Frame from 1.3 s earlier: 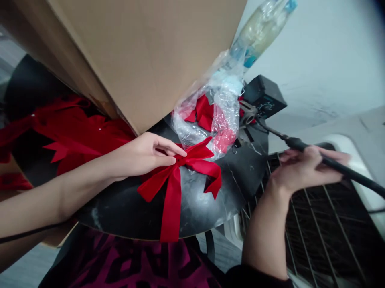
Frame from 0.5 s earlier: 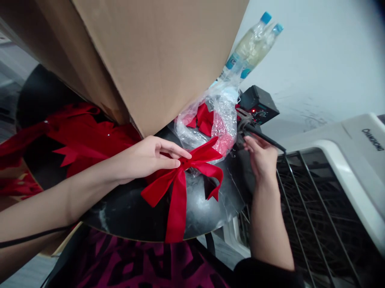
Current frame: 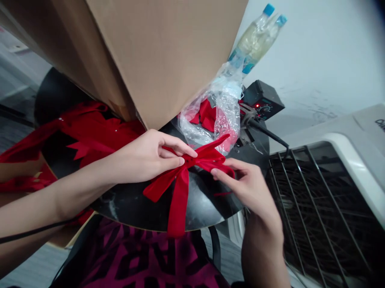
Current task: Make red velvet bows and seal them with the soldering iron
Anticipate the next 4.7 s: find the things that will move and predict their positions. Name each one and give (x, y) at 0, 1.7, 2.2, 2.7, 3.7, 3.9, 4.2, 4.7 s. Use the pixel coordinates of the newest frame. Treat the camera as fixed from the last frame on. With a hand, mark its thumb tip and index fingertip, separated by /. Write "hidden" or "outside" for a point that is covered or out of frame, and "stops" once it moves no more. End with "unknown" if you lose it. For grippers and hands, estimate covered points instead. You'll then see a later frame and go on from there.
red velvet bow: hidden (115, 146) (109, 159) (236, 193) (196, 165) stops
red velvet ribbon strip: hidden hidden hidden hidden (209, 114) (210, 110) (200, 127) (274, 102)
right hand: (215, 168)/(216, 166) (64, 113)/(43, 107) (113, 153)/(107, 148) (251, 208)/(238, 178) (218, 117)/(209, 112) (217, 117)/(211, 109) (204, 119)/(204, 120) (282, 96)/(286, 97)

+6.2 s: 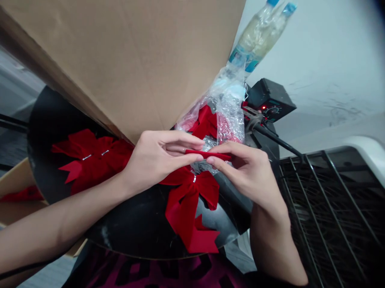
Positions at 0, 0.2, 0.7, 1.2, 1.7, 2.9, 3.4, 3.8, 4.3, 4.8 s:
red velvet bow: (194, 183) (194, 183) (194, 183) (195, 184) (205, 177) (212, 171) (212, 168) (214, 168) stops
red velvet ribbon strip: (206, 155) (207, 157) (208, 160) (241, 166) (221, 203) (217, 171) (216, 169) (217, 169) (217, 170) (217, 166)
left hand: (205, 159)/(207, 143) (206, 162)/(209, 143) (205, 166)/(211, 146) (194, 185)/(200, 175) (210, 187)/(209, 180) (213, 167)/(200, 170) (207, 161)/(208, 162) (210, 163)/(209, 161) stops
right hand: (208, 160)/(207, 155) (206, 165)/(205, 154) (209, 164)/(206, 158) (238, 171)/(239, 171) (222, 209)/(224, 209) (215, 177)/(216, 175) (215, 175)/(216, 171) (215, 176)/(222, 175) (216, 176)/(224, 178) (219, 173)/(224, 180)

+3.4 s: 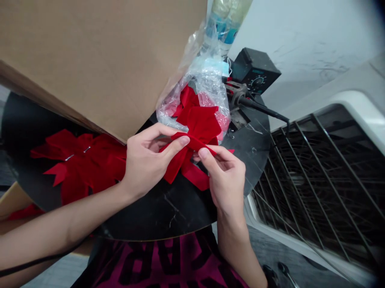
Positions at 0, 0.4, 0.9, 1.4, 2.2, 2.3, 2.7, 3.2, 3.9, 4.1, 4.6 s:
red velvet bow: (194, 145) (196, 144) (197, 145) (197, 144) (198, 147) (197, 147) (196, 157) (201, 154) (189, 167) (187, 161) (186, 156)
red velvet ribbon strip: (199, 145) (199, 144) (199, 145) (198, 142) (199, 146) (199, 147) (198, 157) (202, 155) (196, 156) (194, 156) (190, 157)
left hand: (188, 139)/(187, 138) (191, 139)/(189, 137) (192, 142)/(192, 138) (192, 141)/(192, 137) (196, 148)/(190, 140) (196, 151)/(189, 141) (197, 161)/(186, 151) (199, 163)/(195, 150) (193, 173)/(191, 167) (194, 162)/(188, 155) (193, 151)/(183, 149)
right hand: (197, 151)/(200, 148) (198, 151)/(205, 150) (199, 152)/(208, 152) (203, 149)/(209, 155) (203, 152)/(210, 157) (203, 154)/(210, 159) (201, 161)/(210, 162) (204, 156)/(212, 158) (202, 189)/(199, 180) (190, 206)/(184, 198) (191, 197)/(184, 182)

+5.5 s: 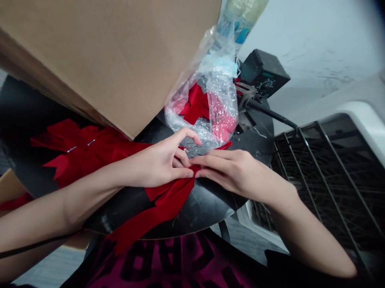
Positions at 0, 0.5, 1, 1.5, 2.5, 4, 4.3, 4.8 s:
black soldering iron: (271, 114) (271, 114) (271, 114) (271, 114) (271, 114) (271, 111) (282, 106) (268, 170)
red velvet bow: (191, 172) (195, 171) (195, 158) (196, 155) (192, 144) (193, 139) (192, 139) (191, 148)
red velvet ribbon strip: hidden hidden (199, 162) (201, 157) (197, 143) hidden hidden hidden
left hand: (200, 174)/(198, 149) (205, 180)/(200, 150) (203, 160)/(196, 138) (203, 154)/(195, 134) (195, 142)/(187, 121) (194, 135)/(194, 130) (192, 138)/(193, 134) (194, 148)/(195, 142)
right hand: (200, 175)/(193, 168) (202, 174)/(196, 174) (212, 167)/(209, 161) (218, 168)/(211, 162) (200, 152)/(195, 151) (259, 104)/(261, 107) (268, 102)/(269, 101) (253, 162)/(250, 160)

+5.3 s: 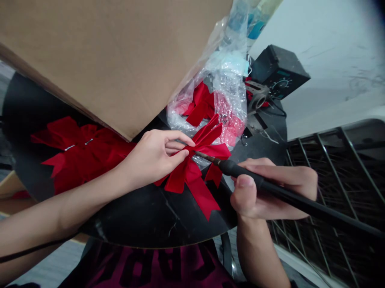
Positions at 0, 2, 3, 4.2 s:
black soldering iron: (268, 186) hidden (238, 191) (351, 138)

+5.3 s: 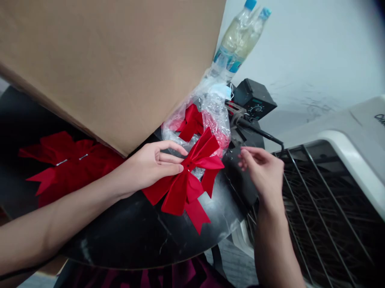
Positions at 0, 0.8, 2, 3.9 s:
red velvet bow: (187, 166) (188, 176) (200, 198) hidden
red velvet bow: (84, 158) (84, 158) (84, 158) (202, 211)
left hand: (189, 166)/(187, 155) (188, 177)/(188, 159) (208, 212)/(201, 177) outside/(165, 215)
right hand: (242, 148)/(242, 146) (197, 183)/(189, 177) (202, 193)/(197, 190) (232, 264)/(240, 229)

